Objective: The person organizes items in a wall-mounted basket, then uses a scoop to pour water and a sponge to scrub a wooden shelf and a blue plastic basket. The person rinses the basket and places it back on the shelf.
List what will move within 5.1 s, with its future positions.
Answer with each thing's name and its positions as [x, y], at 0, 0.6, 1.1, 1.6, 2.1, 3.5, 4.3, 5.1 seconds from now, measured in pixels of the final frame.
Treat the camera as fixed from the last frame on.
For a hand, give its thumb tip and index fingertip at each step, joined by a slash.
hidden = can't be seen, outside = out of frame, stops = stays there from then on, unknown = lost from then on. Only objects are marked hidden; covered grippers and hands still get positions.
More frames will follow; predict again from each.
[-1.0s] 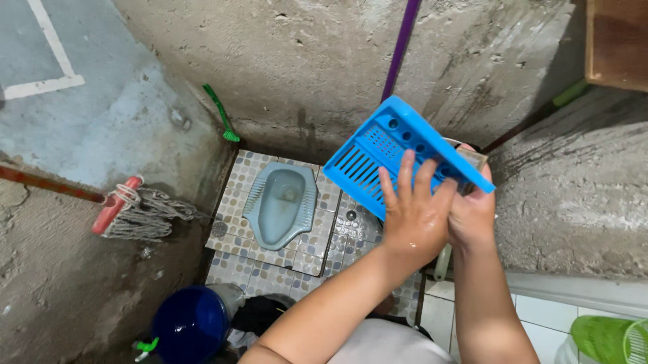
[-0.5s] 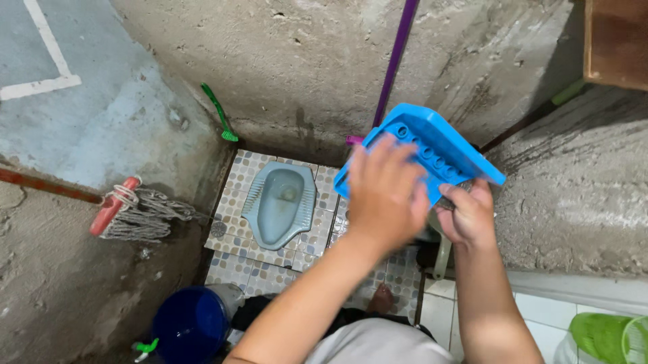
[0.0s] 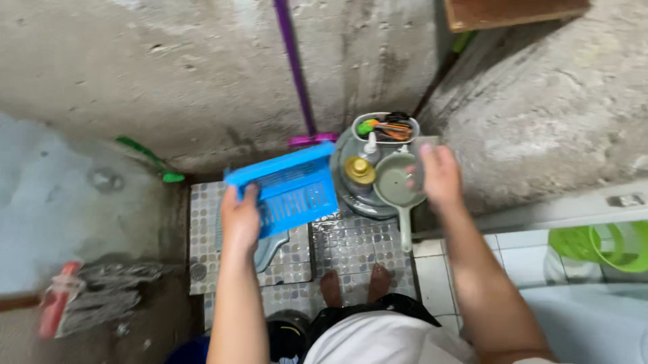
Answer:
blue plastic basket: [287, 190] [259, 222] [293, 194] [262, 213] [255, 225] [194, 268] outside [196, 353]
pale green water scoop: [399, 184] [399, 184] [399, 184] [405, 187] [313, 180] [180, 230] [197, 355] [136, 356]
left hand: [255, 185]/[258, 183] [254, 237]/[261, 231] [291, 215]/[290, 206] [261, 233]/[256, 225] [237, 228]/[224, 239] [181, 282]/[190, 275] outside [180, 359]/[185, 357]
right hand: [422, 152]/[418, 154] [427, 160]/[429, 158] [441, 174]/[443, 172] [406, 227]/[408, 235] [353, 240]/[348, 218] [224, 247]/[226, 253] [222, 337]/[223, 333] [192, 331]/[195, 323]

